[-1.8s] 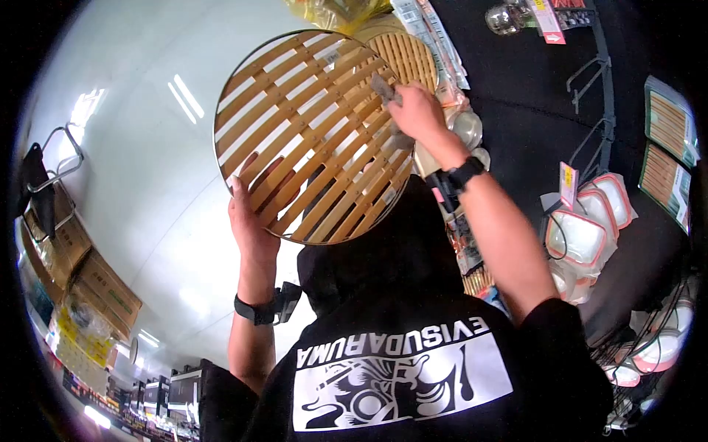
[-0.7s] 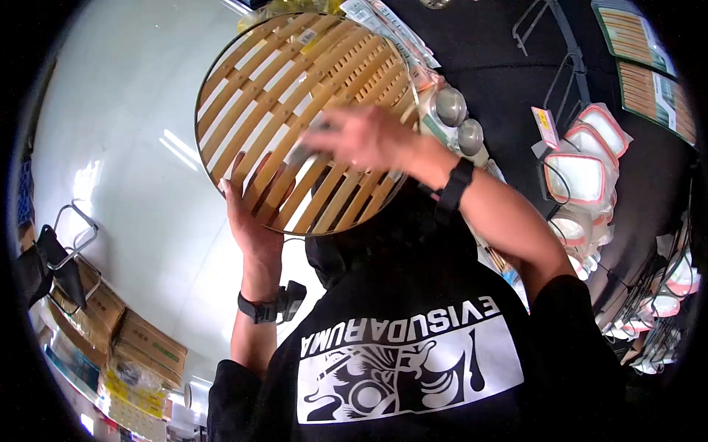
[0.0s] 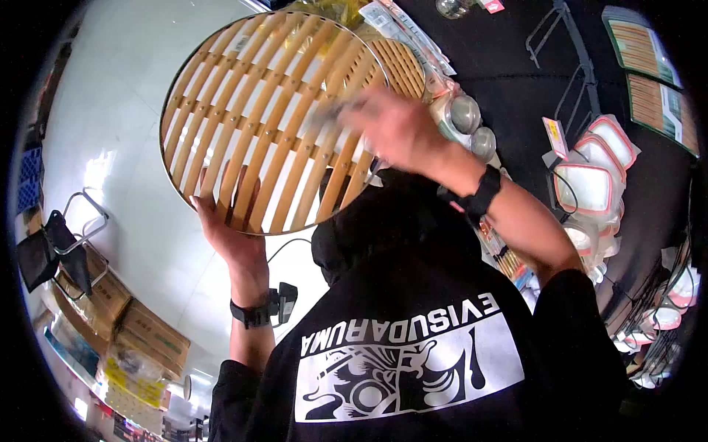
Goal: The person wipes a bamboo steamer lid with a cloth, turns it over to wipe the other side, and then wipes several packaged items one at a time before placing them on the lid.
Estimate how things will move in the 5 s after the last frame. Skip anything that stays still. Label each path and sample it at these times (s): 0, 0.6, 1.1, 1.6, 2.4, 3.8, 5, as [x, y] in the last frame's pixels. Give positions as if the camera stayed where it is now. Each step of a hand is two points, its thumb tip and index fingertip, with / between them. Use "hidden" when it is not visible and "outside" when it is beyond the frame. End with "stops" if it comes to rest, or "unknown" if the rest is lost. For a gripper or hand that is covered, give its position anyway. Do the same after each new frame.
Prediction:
round bamboo steamer rack: [274, 122] [272, 123] [290, 141] [272, 145] [246, 160] [347, 244] [343, 254]
gray-brown cloth: [326, 115] [263, 191] [222, 91] [225, 75] [375, 172] [411, 222] [347, 262]
left hand: [193, 199]/[210, 168] [190, 213]/[210, 175] [194, 222]/[220, 186] [186, 226]/[211, 186] [156, 149]/[159, 136] [275, 296]/[284, 264] [278, 302]/[281, 270]
right hand: [365, 119]/[354, 116] [288, 186]/[265, 179] [261, 97]/[237, 94] [245, 84]/[249, 81] [342, 146]/[342, 130] [419, 227]/[417, 215] [373, 255]/[367, 247]

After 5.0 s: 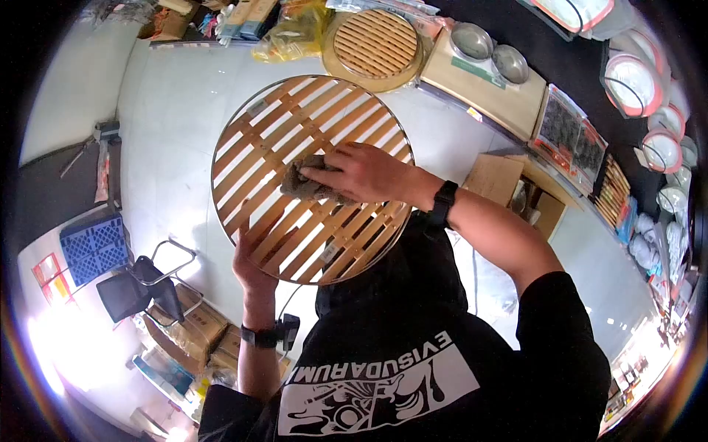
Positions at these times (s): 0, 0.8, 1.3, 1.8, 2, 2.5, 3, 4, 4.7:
round bamboo steamer rack: [313, 179] [308, 183] [301, 184] [292, 164] [274, 148] [266, 156] [279, 169] [345, 142] [316, 137]
gray-brown cloth: [306, 180] [269, 99] [338, 101] [355, 97] [359, 142] [382, 144] [371, 144] [410, 50] [362, 128]
left hand: [240, 229]/[252, 205] [246, 228]/[251, 206] [234, 227]/[244, 205] [215, 211]/[228, 189] [204, 209]/[219, 185] [203, 214]/[218, 188] [210, 199]/[223, 184] [254, 180]/[269, 150] [231, 182]/[248, 154]
right hand: [344, 170]/[319, 157] [288, 118]/[270, 99] [342, 96]/[334, 81] [352, 126]/[343, 111] [379, 163]/[368, 154] [385, 156]/[372, 140] [361, 185]/[344, 161] [397, 36]/[408, 41] [364, 143]/[367, 115]

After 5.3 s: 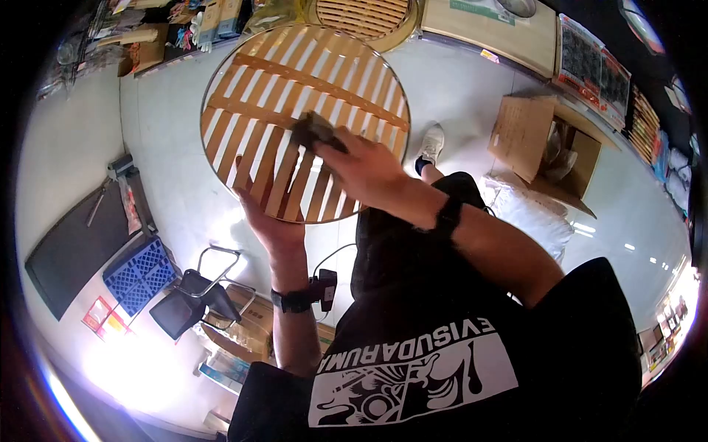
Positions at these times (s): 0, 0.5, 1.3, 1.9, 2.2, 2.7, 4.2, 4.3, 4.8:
round bamboo steamer rack: [305, 124] [339, 120] [348, 122] [314, 129] [316, 137] [321, 141] [321, 141] [320, 139] [313, 138]
gray-brown cloth: [314, 131] [255, 101] [270, 156] [433, 103] [410, 94] [385, 47] [425, 109] [380, 147] [464, 107]
left hand: [234, 189]/[246, 157] [266, 174]/[282, 148] [275, 181]/[296, 153] [238, 201]/[252, 170] [233, 213]/[247, 180] [233, 212]/[248, 182] [231, 205]/[245, 175] [233, 203]/[246, 173] [229, 205]/[240, 177]
right hand: [348, 166]/[335, 144] [268, 130]/[261, 107] [298, 174]/[288, 155] [431, 106]/[425, 84] [417, 96]/[411, 79] [377, 47]/[379, 28] [433, 146]/[427, 124] [407, 180]/[398, 161] [457, 118]/[460, 110]

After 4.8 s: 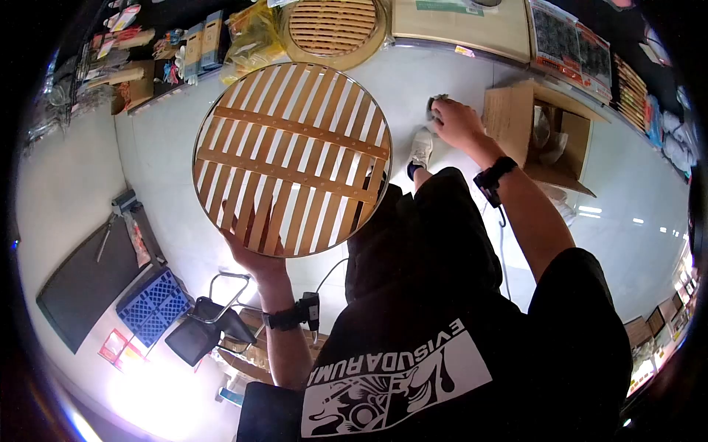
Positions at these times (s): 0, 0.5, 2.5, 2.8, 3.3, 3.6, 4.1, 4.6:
round bamboo steamer rack: [292, 159] [294, 154] [307, 62] [398, 32] [414, 39] [403, 44] [415, 43] [371, 31]
gray-brown cloth: [436, 107] [419, 153] [364, 95] [452, 100] [467, 102] [457, 102] [466, 111] [418, 78]
round bamboo steamer rack: [332, 25] [332, 25] [332, 25] [332, 25] [333, 23] [330, 21] [322, 20] [278, 99]
left hand: [222, 229]/[230, 202] [216, 236]/[226, 204] [268, 107]/[281, 102] [317, 59]/[315, 63] [321, 49]/[323, 51] [319, 49]/[321, 48] [313, 41]/[310, 40] [270, 161]/[271, 158]
right hand: [430, 119]/[432, 111] [412, 136]/[401, 121] [361, 82]/[365, 81] [453, 81]/[453, 81] [468, 86]/[468, 86] [460, 83]/[460, 84] [468, 88]/[468, 91] [416, 57]/[409, 62]

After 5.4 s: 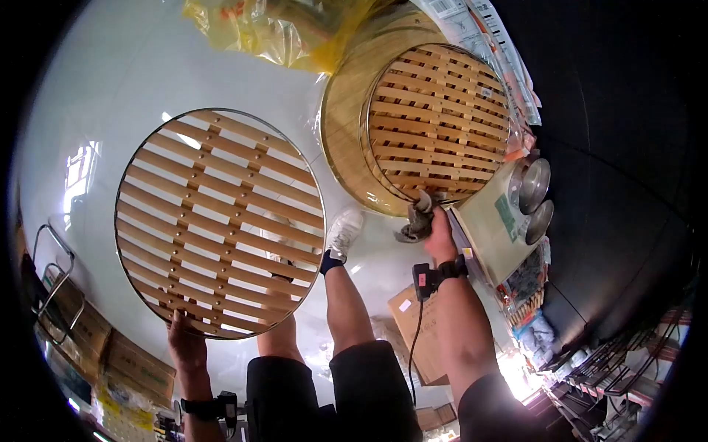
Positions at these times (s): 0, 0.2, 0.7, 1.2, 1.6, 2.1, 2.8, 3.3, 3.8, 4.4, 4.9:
gray-brown cloth: [417, 219] [418, 218] [391, 244] [368, 369] outside outside outside hidden [285, 433] outside [266, 387]
round bamboo steamer rack: [220, 223] [222, 226] [226, 247] [180, 397] hidden hidden hidden hidden hidden hidden hidden
left hand: [172, 312]/[174, 293] [176, 312]/[174, 293] [185, 331]/[177, 300] [143, 403]/[137, 367] unknown
right hand: [432, 200]/[420, 194] [434, 200]/[421, 195] [400, 262]/[408, 222] [380, 354]/[400, 324] outside unknown

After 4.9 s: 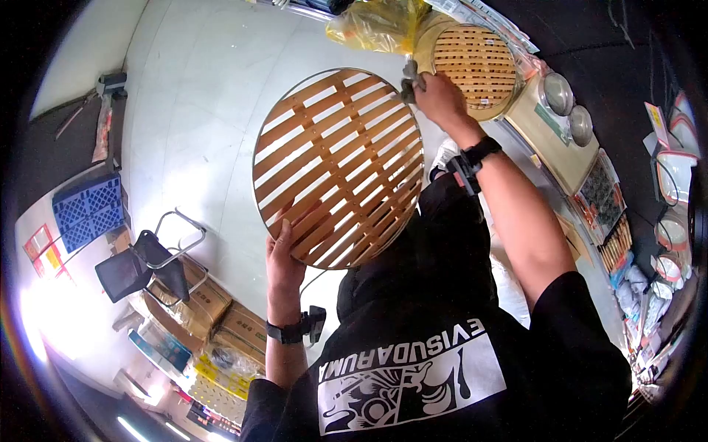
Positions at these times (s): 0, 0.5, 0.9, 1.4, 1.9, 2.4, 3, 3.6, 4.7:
gray-brown cloth: [410, 83] [366, 87] [369, 141] [421, 138] [449, 118] [328, 224] [320, 176] [319, 187] [391, 56]
round bamboo steamer rack: [338, 168] [337, 169] [325, 155] [334, 151] [337, 149] [339, 155] [352, 162] [363, 165] [345, 173]
left hand: [283, 221]/[291, 198] [282, 220]/[290, 196] [268, 210]/[275, 184] [268, 208]/[275, 182] [265, 206]/[272, 181] [264, 211]/[277, 181] [257, 193]/[289, 174] [266, 189]/[299, 174] [248, 211]/[279, 188]
right hand: [410, 83]/[415, 79] [373, 94]/[374, 83] [389, 162]/[377, 138] [428, 159]/[431, 140] [449, 129]/[453, 115] [344, 214]/[328, 208] [332, 146]/[319, 136] [322, 159]/[323, 152] [391, 59]/[388, 42]

